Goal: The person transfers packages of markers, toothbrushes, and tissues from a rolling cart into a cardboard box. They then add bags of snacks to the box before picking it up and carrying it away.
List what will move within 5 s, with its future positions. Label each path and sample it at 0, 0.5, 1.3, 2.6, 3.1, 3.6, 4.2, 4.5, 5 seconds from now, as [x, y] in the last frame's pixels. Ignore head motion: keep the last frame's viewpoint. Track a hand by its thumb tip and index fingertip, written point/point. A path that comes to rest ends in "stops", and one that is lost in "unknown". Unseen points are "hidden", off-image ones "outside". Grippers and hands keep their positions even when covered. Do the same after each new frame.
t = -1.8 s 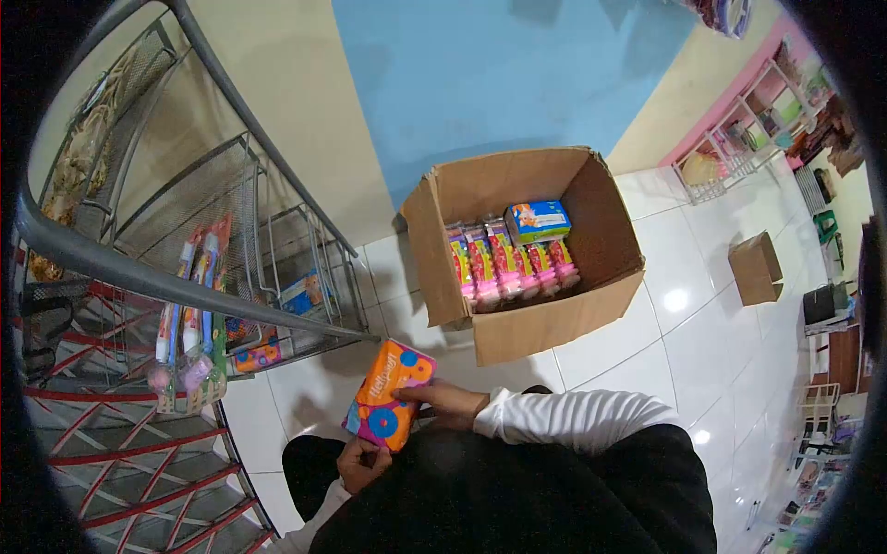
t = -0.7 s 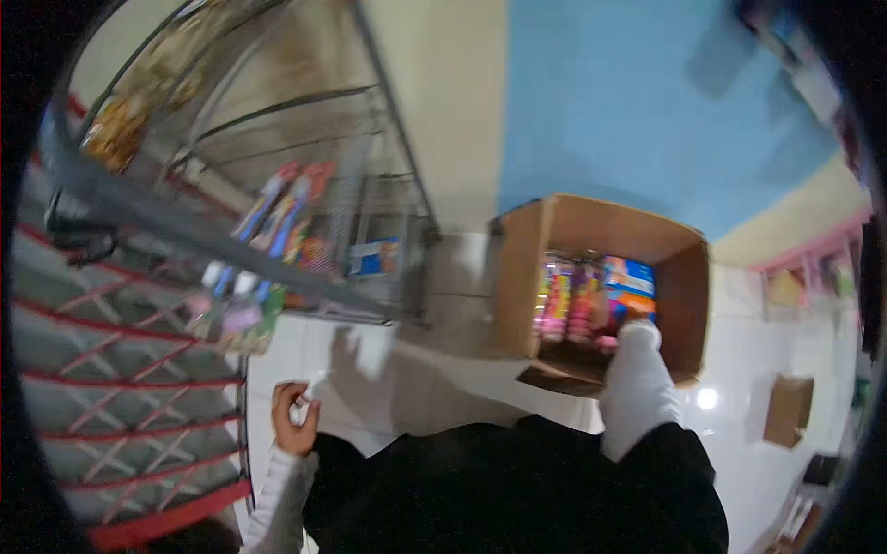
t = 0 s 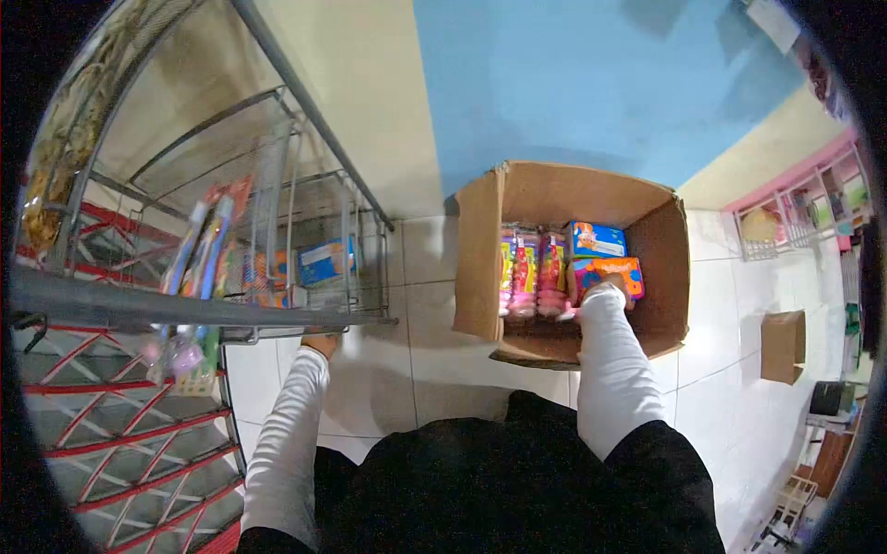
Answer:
blue tissue pack: [326, 262] [326, 262] [333, 278] [612, 294] [587, 325] stops
orange dotted tissue pack: [270, 296] [270, 296] [270, 296] [270, 296] [270, 296] [270, 296] [260, 303] [261, 303] [325, 359]
left hand: [338, 323]/[335, 312] [330, 313]/[321, 305] [335, 268]/[327, 254] [518, 371]/[531, 335] [511, 352]/[524, 342] [362, 384]/[361, 377] [296, 304]/[290, 305] [285, 308]/[279, 310] [311, 375]/[310, 376]
right hand: [598, 318]/[597, 307] [630, 262]/[631, 266] [603, 224]/[636, 215] [631, 278]/[629, 260] [612, 319]/[615, 293] [608, 300]/[612, 291] [606, 310]/[605, 298] [589, 316]/[588, 303] [424, 419]/[422, 392]

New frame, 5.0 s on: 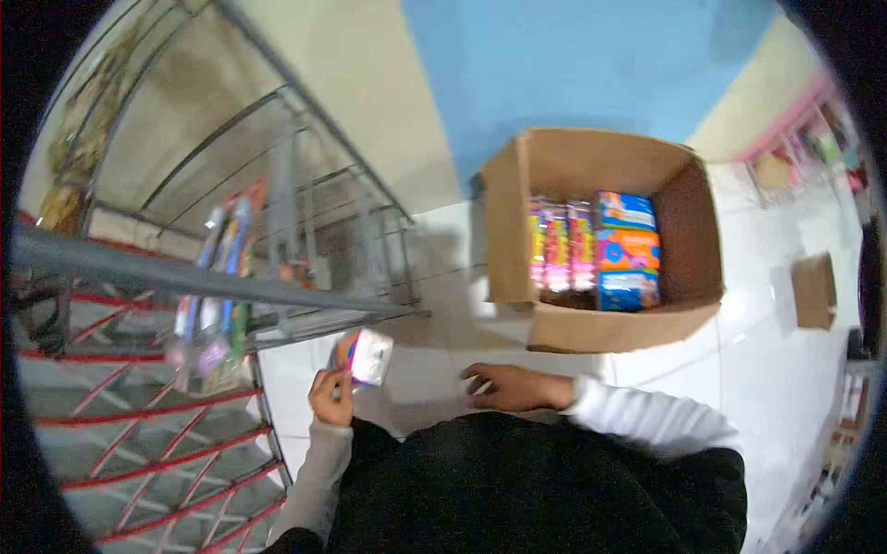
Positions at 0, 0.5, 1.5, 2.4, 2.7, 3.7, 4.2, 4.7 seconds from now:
orange dotted tissue pack: [360, 357] [464, 347] [620, 198] stops
orange dotted tissue pack: [303, 272] [303, 272] hidden [303, 273] [317, 290] [605, 256] [634, 235] [653, 249]
left hand: [348, 374]/[346, 376] [498, 405]/[492, 398] [358, 371]/[355, 356] [326, 276]/[328, 277] [317, 302]/[325, 303] [515, 412]/[488, 411] [542, 346]/[551, 305] [524, 353]/[547, 299]
right hand: [469, 403]/[463, 378] [488, 372]/[511, 313] [620, 221]/[612, 200] [631, 250]/[625, 235] [628, 250]/[620, 234] [612, 254]/[585, 251] [627, 222]/[625, 225] [670, 175]/[676, 176]

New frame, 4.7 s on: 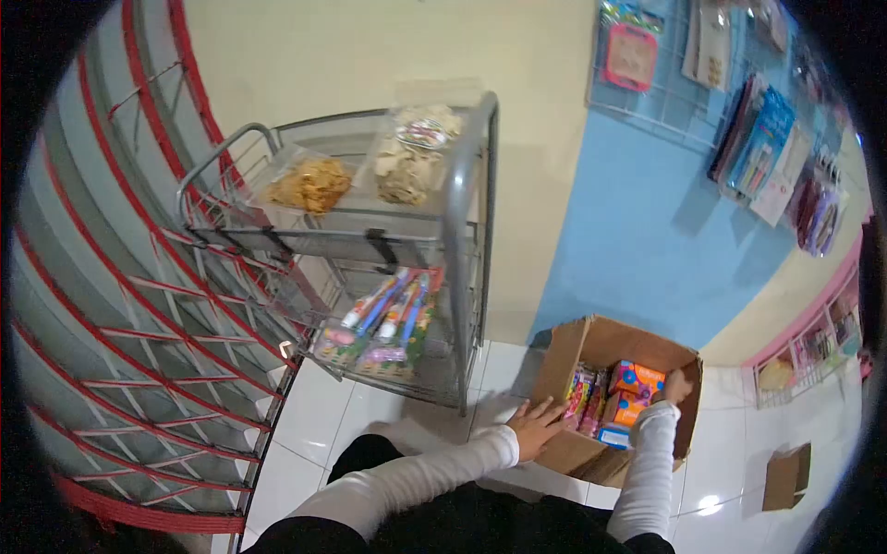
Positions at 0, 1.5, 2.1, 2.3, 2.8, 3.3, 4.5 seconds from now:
toothbrush pack: [402, 321] [547, 464] [586, 393] [584, 393] [586, 393] [589, 392] hidden
toothbrush pack: [360, 316] [367, 310] [354, 397] [415, 441] [604, 400] [624, 397] [649, 486]
left hand: [543, 446]/[570, 417] [325, 349]/[320, 344] [331, 483]/[311, 421] [369, 497]/[359, 443] [547, 453]/[553, 407] [568, 435]/[579, 415] [569, 413]/[564, 387]
right hand: [675, 368]/[680, 370] [596, 504]/[587, 486] [589, 423]/[587, 418] [601, 432]/[603, 428] [624, 419]/[609, 410] [617, 408]/[618, 397] [678, 422]/[686, 415]

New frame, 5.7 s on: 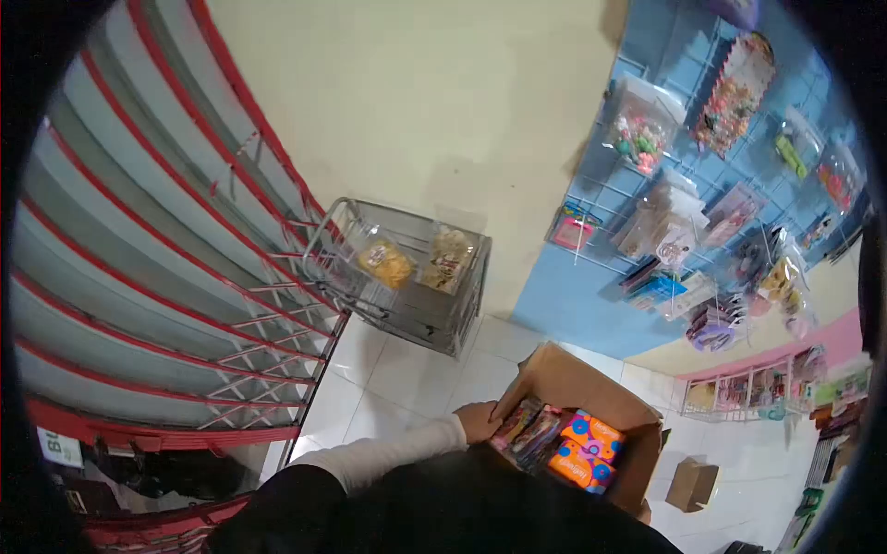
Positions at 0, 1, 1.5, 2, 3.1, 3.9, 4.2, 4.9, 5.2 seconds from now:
large open cardboard box: [577, 432] [552, 436] [540, 418] [538, 417] [528, 425] [507, 464] [395, 410] [358, 219] [358, 209]
clear bag of yellow snacks: [383, 259] [395, 268] [352, 218] [349, 212] hidden hidden hidden hidden hidden
clear bag of white crackers: [448, 256] [448, 256] [448, 256] [448, 256] [341, 201] [325, 237] [325, 237] hidden hidden
left hand: [498, 422]/[494, 416] [359, 258]/[356, 258] [328, 193]/[324, 193] [411, 234]/[398, 216] [335, 224]/[309, 217] [434, 412]/[431, 411] [306, 345]/[305, 346] [281, 174]/[275, 182] [286, 158]/[283, 166]
right hand: [609, 511]/[616, 512] [590, 521]/[598, 524] [586, 520]/[596, 517] [579, 527]/[591, 517] [573, 531]/[588, 520] outside/[583, 544] [549, 519]/[567, 498] [469, 265]/[487, 247] [458, 245]/[472, 230]

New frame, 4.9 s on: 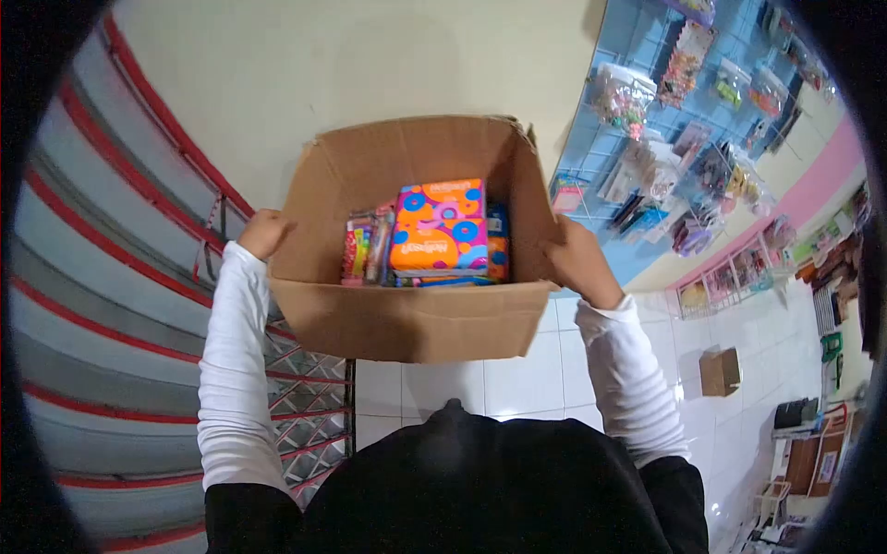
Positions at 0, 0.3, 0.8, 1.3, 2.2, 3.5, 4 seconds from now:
large open cardboard box: [416, 238] [398, 232] [401, 237] [385, 238] [386, 234] [394, 241] [442, 241]
clear bag of white crackers: hidden hidden hidden hidden [320, 260] [316, 396] [478, 401]
left hand: [292, 222]/[285, 233] [284, 205]/[282, 216] [295, 216]/[300, 233] [335, 273]/[329, 257] [302, 244]/[303, 245] [290, 385]/[285, 385] [478, 405]/[471, 404]
right hand: [548, 244]/[549, 226] [521, 232]/[521, 217] [530, 241]/[528, 230] [542, 243]/[537, 222] [542, 246]/[538, 225] [517, 222]/[511, 205] [575, 360]/[575, 330]

